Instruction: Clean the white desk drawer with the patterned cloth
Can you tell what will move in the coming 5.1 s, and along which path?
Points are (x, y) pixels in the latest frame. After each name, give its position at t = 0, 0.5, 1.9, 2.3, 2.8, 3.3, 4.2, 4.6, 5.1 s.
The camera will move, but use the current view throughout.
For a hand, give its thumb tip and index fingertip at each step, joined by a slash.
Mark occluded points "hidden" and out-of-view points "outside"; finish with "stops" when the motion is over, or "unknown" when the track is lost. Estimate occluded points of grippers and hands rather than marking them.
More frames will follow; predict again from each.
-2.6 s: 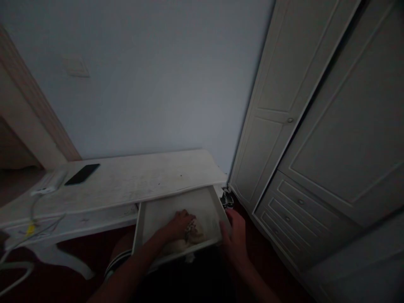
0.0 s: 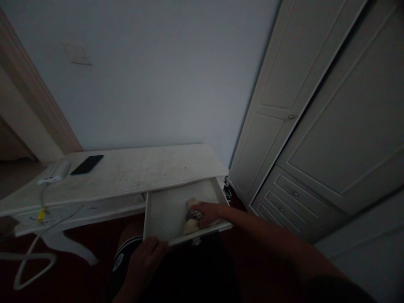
beige and brown patterned cloth: (193, 215) (163, 224) (129, 251) (196, 213) (172, 211) (171, 203) (203, 196) (207, 213) (168, 216)
left hand: (166, 248)/(166, 245) (165, 249)/(168, 246) (162, 249)/(173, 244) (165, 249)/(173, 246) (161, 250)/(172, 246) (162, 249)/(173, 247) (163, 247)/(174, 246) (163, 247)/(173, 244) (170, 246)/(173, 239)
right hand: (202, 229)/(190, 211) (165, 239)/(158, 225) (113, 248)/(121, 242) (192, 210)/(189, 200) (165, 234)/(157, 232) (168, 221)/(162, 220) (195, 196)/(199, 184) (205, 225)/(204, 206) (158, 233)/(154, 223)

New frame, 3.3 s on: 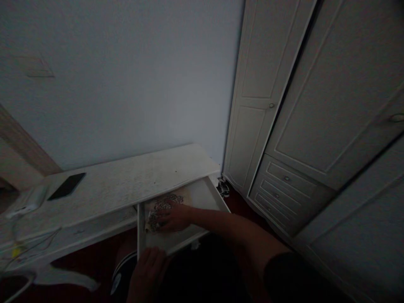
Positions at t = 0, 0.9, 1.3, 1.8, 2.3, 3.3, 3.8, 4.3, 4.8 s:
beige and brown patterned cloth: (165, 210) (198, 197) (204, 214) (165, 224) (180, 205) (177, 228) (174, 228) (169, 226) (164, 225)
left hand: (160, 261)/(171, 256) (162, 259)/(173, 255) (162, 258)/(172, 253) (168, 256)/(171, 248) (165, 256)/(171, 253) (166, 256)/(172, 250) (165, 257)/(172, 252) (165, 257)/(171, 252) (169, 257)/(169, 249)
right hand: (165, 230)/(159, 230) (191, 199)/(193, 185) (203, 227)/(200, 207) (157, 243)/(151, 235) (170, 197)/(168, 191) (185, 240)/(176, 232) (180, 238)/(169, 229) unknown

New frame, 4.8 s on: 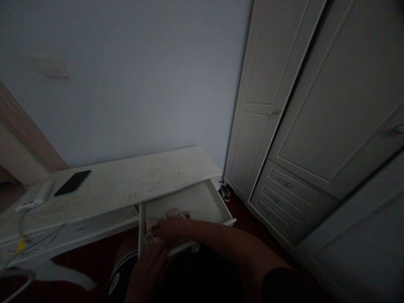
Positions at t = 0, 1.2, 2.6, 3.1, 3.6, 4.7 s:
beige and brown patterned cloth: (164, 226) (183, 225) (185, 218) (132, 224) (184, 218) (191, 218)
white desk drawer: (184, 216) (181, 209) (178, 198) stops
left hand: (169, 257)/(169, 250) (162, 242)/(161, 243) (154, 211)/(131, 202) (134, 223)/(131, 218) (146, 216)/(140, 218) (186, 215)/(184, 207)
right hand: (163, 243)/(156, 236) (169, 243)/(168, 221) (177, 213)/(177, 202) unknown

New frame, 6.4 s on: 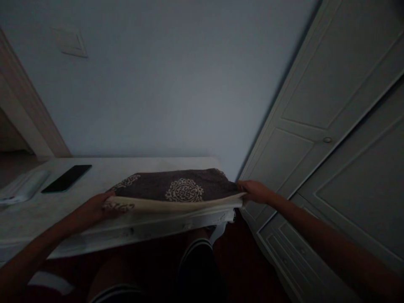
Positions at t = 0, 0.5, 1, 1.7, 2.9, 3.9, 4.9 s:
beige and brown patterned cloth: (180, 190) (178, 151) (183, 198) (166, 196) (177, 145) (180, 182) (206, 179)
left hand: (119, 211)/(114, 207) (100, 122)/(92, 135) unknown
right hand: (245, 197)/(240, 193) (256, 140)/(253, 138) (259, 176)/(253, 175) (172, 197)/(163, 190) (230, 142)/(222, 133) (188, 188)/(186, 184) (224, 175)/(230, 174)

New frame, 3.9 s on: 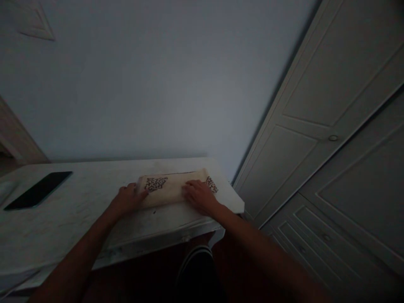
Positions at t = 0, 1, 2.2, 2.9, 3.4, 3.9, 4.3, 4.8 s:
beige and brown patterned cloth: (175, 187) (205, 181) (197, 182) (196, 181) (261, 227) (208, 262) (244, 255) (206, 296)
white desk drawer: (181, 236) (181, 236) (181, 236) (176, 234) (178, 235) (178, 241) (181, 241) (180, 256)
left hand: (151, 190)/(143, 188) (196, 189)/(198, 186) (205, 205)/(202, 191) (186, 242)/(183, 237) (185, 239)/(185, 228) (189, 262)/(191, 249) (172, 257)/(171, 246) (163, 300)/(170, 288)
right hand: (185, 194)/(183, 189) (224, 177)/(229, 175) (201, 181)/(208, 180) (198, 181)/(198, 177) (253, 234)/(261, 225) (193, 272)/(195, 253) (249, 250)/(252, 240) outside

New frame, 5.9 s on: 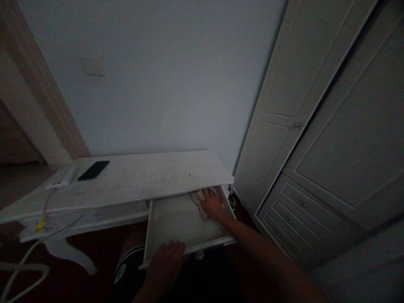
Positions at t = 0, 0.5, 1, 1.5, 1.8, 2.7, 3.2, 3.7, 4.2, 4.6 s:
beige and brown patterned cloth: (203, 202) (189, 205) (164, 214) (165, 239) (193, 231) (191, 223) (172, 208) (210, 205) (207, 232) (166, 240)
left hand: (180, 255)/(183, 250) (181, 254)/(183, 254) (172, 258)/(176, 249) (158, 265)/(157, 242) (156, 265)/(159, 251) (189, 238)/(200, 214) (180, 201)/(176, 199) (213, 207)/(217, 200) (208, 238)/(205, 234) (161, 239)/(163, 229)
right hand: (203, 201)/(202, 191) (181, 195)/(185, 190) (159, 215)/(159, 203) (167, 249)/(161, 248) (195, 236)/(190, 238) (208, 251)/(212, 237) (205, 250)/(214, 241) (202, 250)/(214, 241) (206, 247)/(217, 222) (206, 246)/(214, 224)

